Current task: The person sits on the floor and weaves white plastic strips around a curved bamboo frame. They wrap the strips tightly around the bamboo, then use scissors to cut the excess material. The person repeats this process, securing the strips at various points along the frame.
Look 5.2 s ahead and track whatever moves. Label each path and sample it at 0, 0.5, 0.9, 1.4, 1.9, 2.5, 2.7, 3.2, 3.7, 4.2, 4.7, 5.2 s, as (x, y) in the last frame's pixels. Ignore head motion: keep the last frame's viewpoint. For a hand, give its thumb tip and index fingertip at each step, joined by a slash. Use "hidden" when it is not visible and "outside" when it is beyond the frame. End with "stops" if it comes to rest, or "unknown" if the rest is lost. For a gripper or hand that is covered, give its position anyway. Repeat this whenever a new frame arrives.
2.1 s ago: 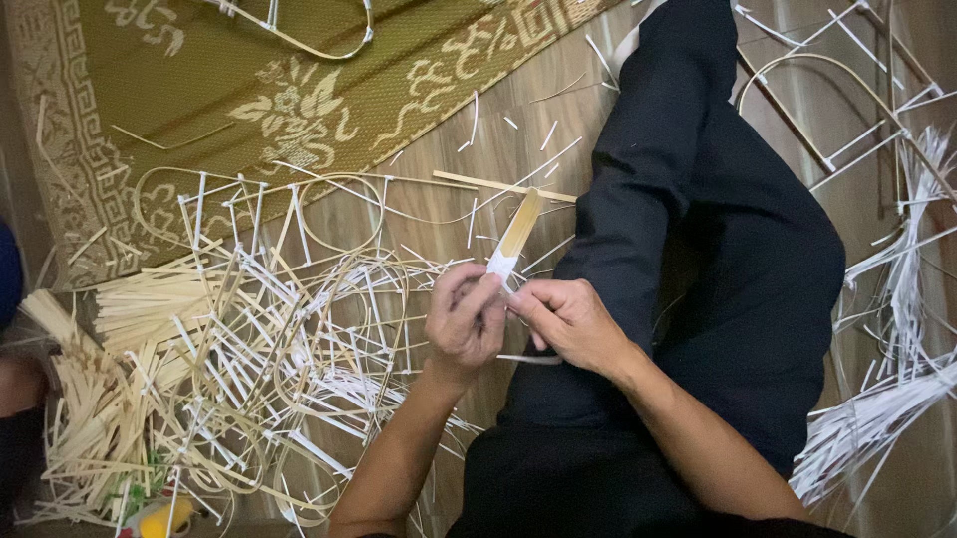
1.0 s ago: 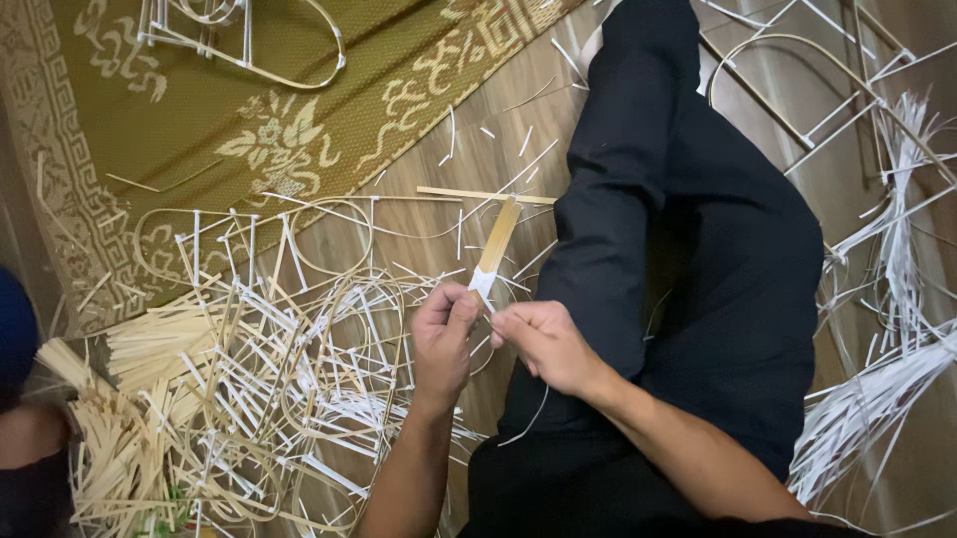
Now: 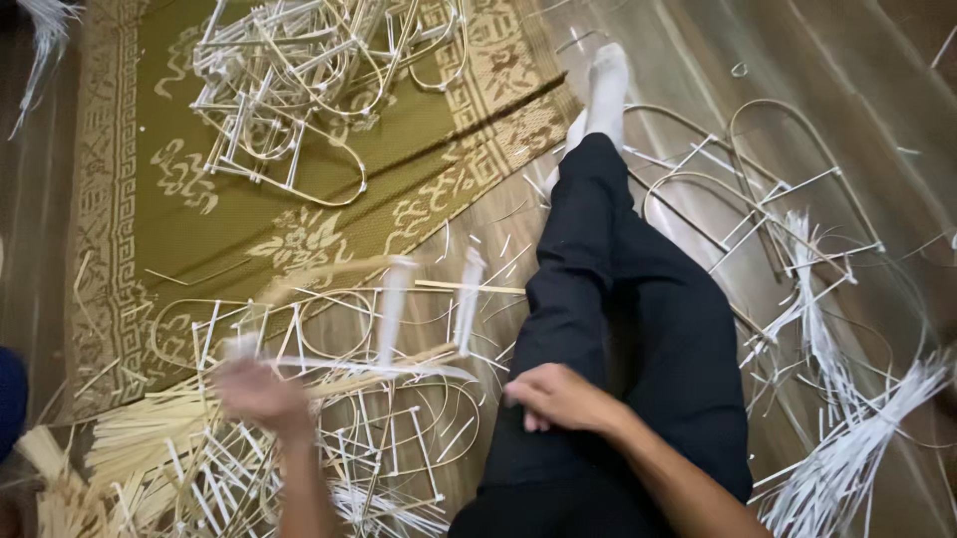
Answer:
curved bamboo frame with white bindings: (359, 314) (260, 453) (348, 469) (401, 525) outside outside outside outside outside outside outside outside
white plastic strip: (366, 366) (435, 445) outside outside outside outside outside (528, 528) (568, 488) (568, 481) stops
left hand: (250, 360)/(247, 357) (403, 406)/(410, 397) (531, 412)/(552, 400) (567, 469)/(583, 449) (573, 487)/(583, 468) (565, 526)/(574, 505) (552, 514)/(549, 497) outside (559, 514)/(557, 508) (573, 500)/(570, 489) (569, 506)/(567, 491) (578, 508)/(571, 498)
right hand: (515, 389)/(515, 407) (567, 368)/(557, 365) (549, 426)/(531, 401) (575, 477)/(557, 451) (577, 490)/(556, 461) (583, 502)/(559, 481) stops

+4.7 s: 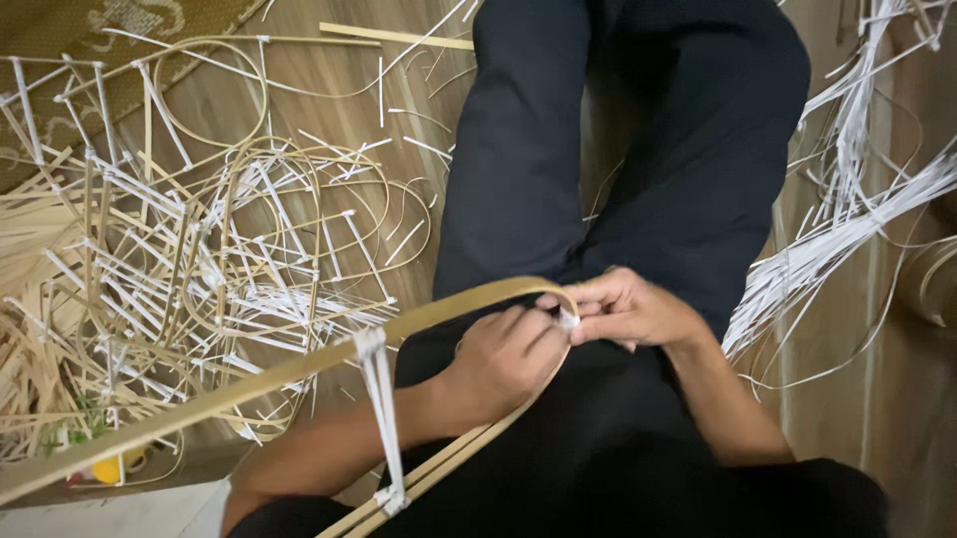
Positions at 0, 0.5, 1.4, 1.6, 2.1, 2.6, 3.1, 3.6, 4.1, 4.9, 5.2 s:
curved bamboo frame with white bindings: (380, 411) (384, 406) (383, 401) (391, 398) (391, 398) (395, 389) (413, 421) (413, 428) (392, 439) (378, 424) (370, 418)
white plastic strip: (565, 321) (564, 317) (566, 323) (568, 324) (566, 330) (557, 337) (560, 338) (565, 328) (484, 271) (458, 311) (432, 269)
left hand: (558, 350)/(559, 335) (567, 348)/(562, 340) (570, 337)/(564, 329) (567, 334)/(561, 326) (559, 304)/(556, 295) (560, 299)/(549, 284) (558, 302)/(561, 298) (561, 314)/(560, 306) (388, 218)/(401, 221) (525, 283)/(529, 279) (526, 286)/(532, 271)
right hand: (572, 332)/(540, 298) (573, 332)/(542, 298) (576, 329)/(544, 293) (576, 325)/(544, 290) (574, 330)/(545, 303) (575, 334)/(546, 269) (578, 338)/(553, 275) (577, 337)/(550, 277) (566, 341)/(538, 285) (564, 332)/(538, 275) (567, 341)/(542, 281)

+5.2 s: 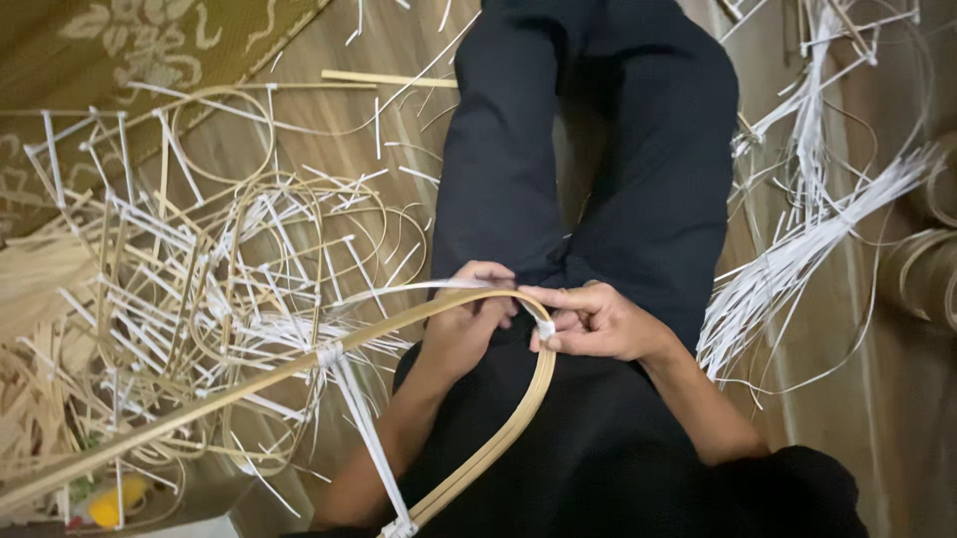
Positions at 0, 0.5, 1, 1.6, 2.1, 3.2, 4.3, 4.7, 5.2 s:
curved bamboo frame with white bindings: (366, 430) (371, 460) (250, 228) (511, 255) (476, 241) (460, 254) (576, 266) (495, 275) (354, 261)
white plastic strip: (419, 287) (465, 285) hidden hidden hidden (623, 318) (693, 218) hidden hidden
black scissors: hidden hidden (731, 308) (733, 321) (734, 331) (670, 385) (664, 368) (681, 381) (714, 325)
left hand: (508, 296)/(512, 282) (543, 300)/(551, 304) (87, 60)/(113, 54) (636, 367)/(668, 346) (639, 348)/(637, 323) (617, 323)/(618, 319) (636, 172)/(624, 112) (613, 349)/(615, 325) (434, 303)/(424, 282)
right hand: (550, 345)/(522, 290) (575, 343)/(552, 265) (752, 265)/(741, 271) (707, 286)/(712, 296) (723, 343)/(738, 358) (683, 406)/(669, 422) (673, 377)/(658, 403) (689, 400)/(665, 409) (709, 334)/(703, 333)

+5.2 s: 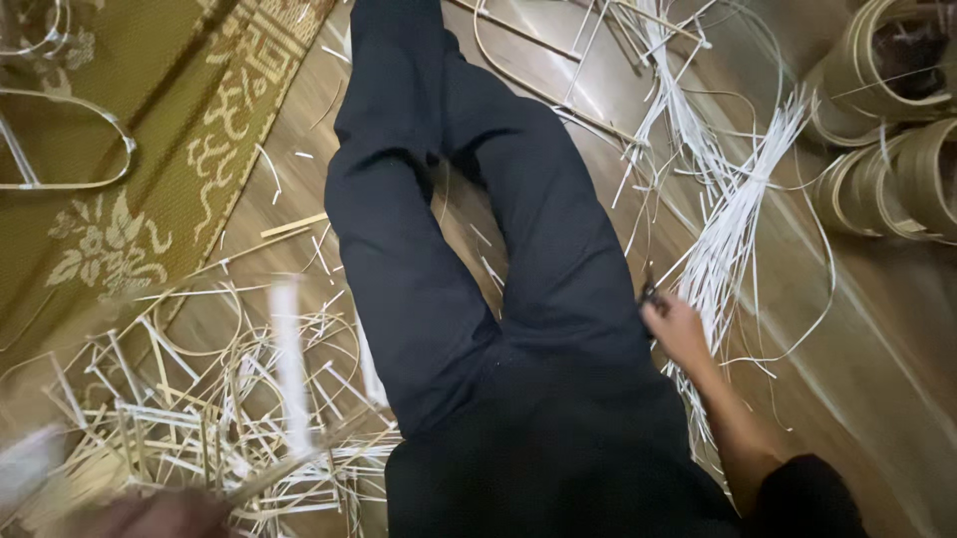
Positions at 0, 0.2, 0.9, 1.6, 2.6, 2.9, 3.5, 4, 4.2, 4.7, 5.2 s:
curved bamboo frame with white bindings: (224, 403) (225, 358) (349, 293) (138, 324) (301, 311) (304, 316) (318, 308) (319, 307) (325, 308) (333, 303) (339, 302)
white plastic strip: hidden hidden hidden hidden (732, 50) (744, 31) hidden hidden hidden hidden hidden
left hand: (318, 404)/(305, 390) (298, 408)/(287, 395) (309, 389)/(305, 377) (138, 399)/(150, 394) (296, 361)/(321, 357) (303, 367)/(332, 363) (319, 357)/(342, 355) (325, 361)/(342, 360) (329, 362)/(346, 357) (337, 356)/(353, 352) (346, 354)/(360, 356)
right hand: (645, 303)/(644, 303) (628, 311)/(634, 308) (624, 258)/(637, 254) (609, 160)/(622, 152) (750, 32)/(724, 52) (752, 29)/(753, 24) (741, 229)/(763, 180) (687, 158)/(695, 140) (673, 156)/(678, 136) (653, 157)/(660, 142) (677, 128)/(690, 114)

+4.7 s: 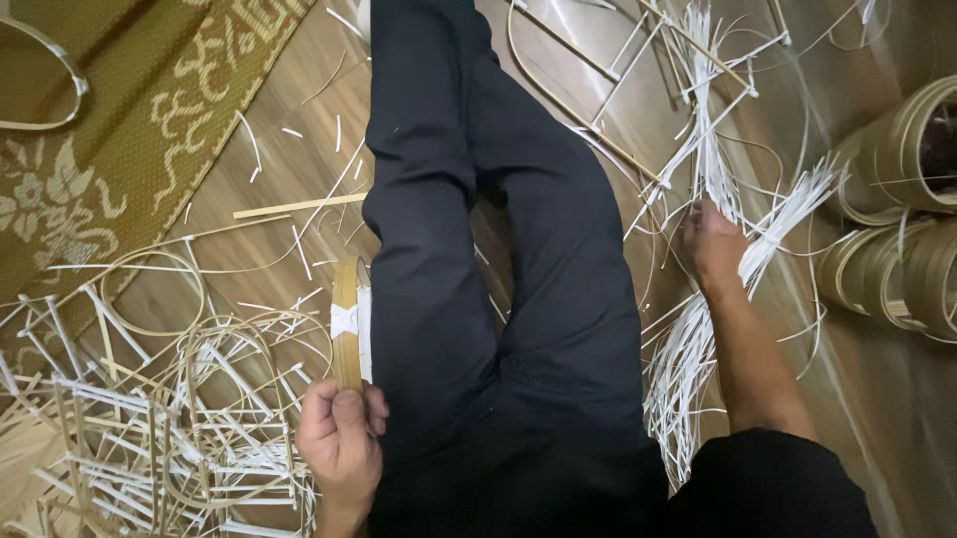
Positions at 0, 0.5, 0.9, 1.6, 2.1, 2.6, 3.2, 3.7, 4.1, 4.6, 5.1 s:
curved bamboo frame with white bindings: (350, 329) (354, 325) (354, 326) (358, 321) (357, 321) (358, 320) (357, 322) (360, 322) (359, 320) (353, 322) (332, 343)
white plastic strip: hidden hidden hidden hidden hidden hidden hidden hidden hidden (718, 357) (379, 400)
left hand: (347, 391)/(362, 386) (355, 386)/(367, 388) (354, 386)/(368, 387) (359, 380)/(372, 379) (360, 382)/(372, 380) (362, 381)/(373, 379) (363, 381)/(372, 380) (365, 381)/(377, 382) (365, 381)/(378, 380) (353, 376)/(373, 383) (338, 417)/(353, 398)
right hand: (687, 216)/(698, 203) (719, 195)/(735, 184) (702, 185)/(720, 166) (702, 183)/(718, 168) (697, 196)/(720, 176) (689, 199)/(712, 176) (690, 192)/(709, 171) (695, 190)/(706, 178) (702, 190)/(716, 177) (740, 329)/(752, 320) (450, 430)/(439, 417)

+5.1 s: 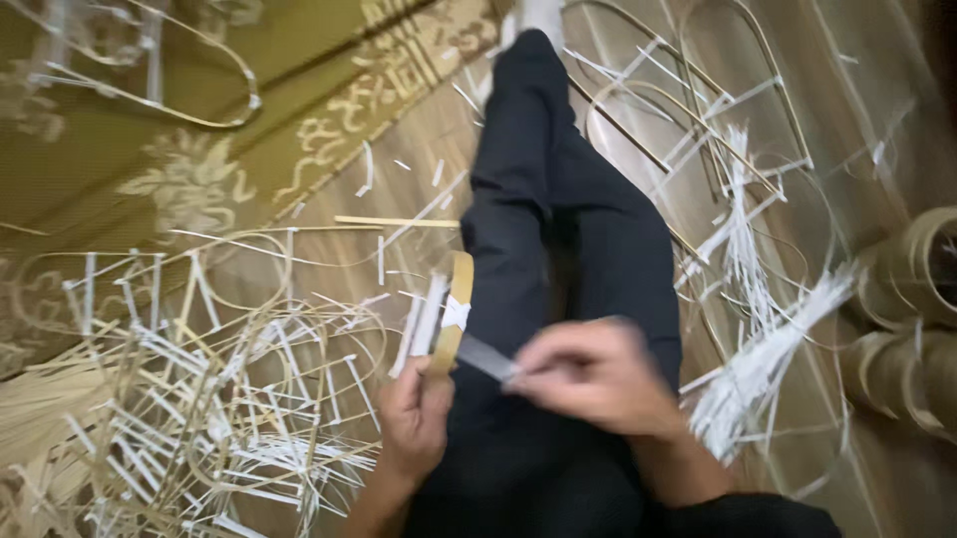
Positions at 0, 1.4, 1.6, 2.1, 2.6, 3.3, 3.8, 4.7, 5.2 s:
curved bamboo frame with white bindings: (446, 317) (411, 304) (436, 315) (448, 330) (454, 334) (447, 329) (472, 352) (418, 323) (428, 304)
white plastic strip: (486, 359) (487, 350) (468, 359) (484, 367) (472, 378) (452, 381) (393, 389) (361, 384) (390, 429)
left hand: (440, 376)/(447, 369) (409, 347)/(415, 364) (438, 358)/(442, 370) (447, 372)/(451, 377) (450, 374)/(456, 381) (426, 374)/(440, 393) (422, 413)/(438, 432) (459, 377)/(469, 376) (407, 339)/(415, 356)
right hand: (541, 392)/(534, 380) (587, 332)/(587, 296) (499, 375)/(489, 340) (500, 378)/(494, 390) (485, 383)/(486, 401) (476, 384)/(476, 395) (371, 388)/(351, 394) (453, 399)/(431, 368) (436, 423)/(413, 411)

